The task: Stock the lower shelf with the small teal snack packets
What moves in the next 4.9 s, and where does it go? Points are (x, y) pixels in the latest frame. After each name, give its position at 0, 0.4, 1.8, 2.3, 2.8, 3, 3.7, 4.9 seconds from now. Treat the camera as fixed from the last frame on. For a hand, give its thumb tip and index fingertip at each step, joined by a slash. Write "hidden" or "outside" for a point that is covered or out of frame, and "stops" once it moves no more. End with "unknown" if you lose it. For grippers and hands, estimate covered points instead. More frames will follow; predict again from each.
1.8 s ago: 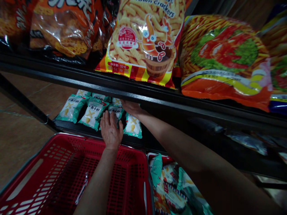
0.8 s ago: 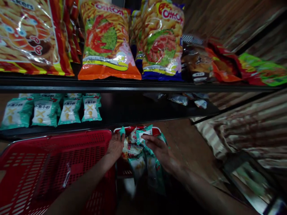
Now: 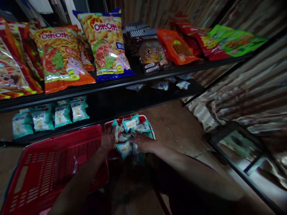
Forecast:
small teal snack packet: (116, 128) (113, 129) (110, 129) (113, 129) (114, 124) (115, 123) (116, 121) (117, 123)
left hand: (113, 134)/(115, 126) (112, 133)/(109, 124) (102, 128)/(100, 125) (105, 129)/(104, 125) (103, 128)/(103, 125) (103, 128)/(102, 125) (101, 128)/(101, 128) (107, 133)/(107, 125)
right hand: (139, 152)/(128, 142) (139, 150)/(130, 147) (125, 128)/(124, 123) (113, 119)/(115, 119) (114, 114)/(118, 115) (114, 112)/(119, 114) (116, 111)/(120, 113) (115, 110)/(120, 112)

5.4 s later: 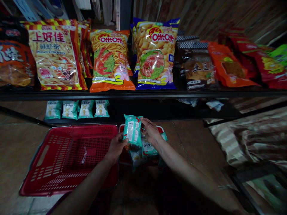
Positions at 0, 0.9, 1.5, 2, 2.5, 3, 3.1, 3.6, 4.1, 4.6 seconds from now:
small teal snack packet: (133, 130) (125, 122) (124, 123) (123, 122) (123, 123) (123, 122) (123, 121) (122, 122) (124, 125) (127, 123)
left hand: (130, 138)/(130, 134) (128, 133)/(127, 127) (127, 134)/(124, 128) (128, 135)/(124, 129) (126, 135)/(123, 129) (125, 133)/(122, 129) (124, 132)/(122, 129) (119, 127)/(119, 126) (112, 123)/(115, 125) (113, 125)/(112, 124)
right hand: (140, 118)/(141, 120) (131, 128)/(131, 123) (131, 128)/(131, 122) (133, 130)/(133, 121) (134, 130)/(133, 126) (134, 129)/(131, 125) (133, 129)/(131, 124) (130, 134)/(127, 126) (135, 131)/(131, 128) (132, 129)/(133, 128)

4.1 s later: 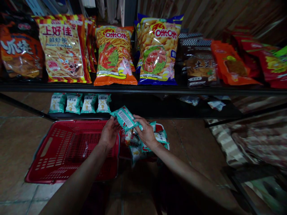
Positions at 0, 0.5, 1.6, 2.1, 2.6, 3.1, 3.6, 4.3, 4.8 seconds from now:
small teal snack packet: (125, 119) (129, 117) (131, 135) (132, 136) (133, 132) (138, 126) (130, 119) (125, 118) (123, 119)
left hand: (114, 117)/(117, 119) (115, 119)/(114, 118) (127, 124)/(126, 123) (126, 122)/(123, 124) (126, 121)/(127, 123) (135, 134)/(134, 130) (129, 127)/(127, 125) (122, 119)/(124, 119) (122, 121)/(122, 120)
right hand: (136, 125)/(132, 122) (133, 123)/(134, 122) (135, 120)/(136, 121) (134, 120)/(135, 121) (139, 117)/(141, 118) (146, 113)/(148, 115) (141, 114)/(140, 117) (131, 124)/(134, 122) (132, 124)/(133, 122)

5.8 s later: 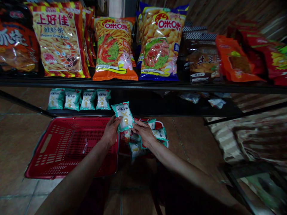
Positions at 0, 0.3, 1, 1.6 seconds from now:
left hand: (123, 117)/(121, 114) (118, 115)/(117, 115) (111, 112)/(109, 115) (110, 111)/(113, 112)

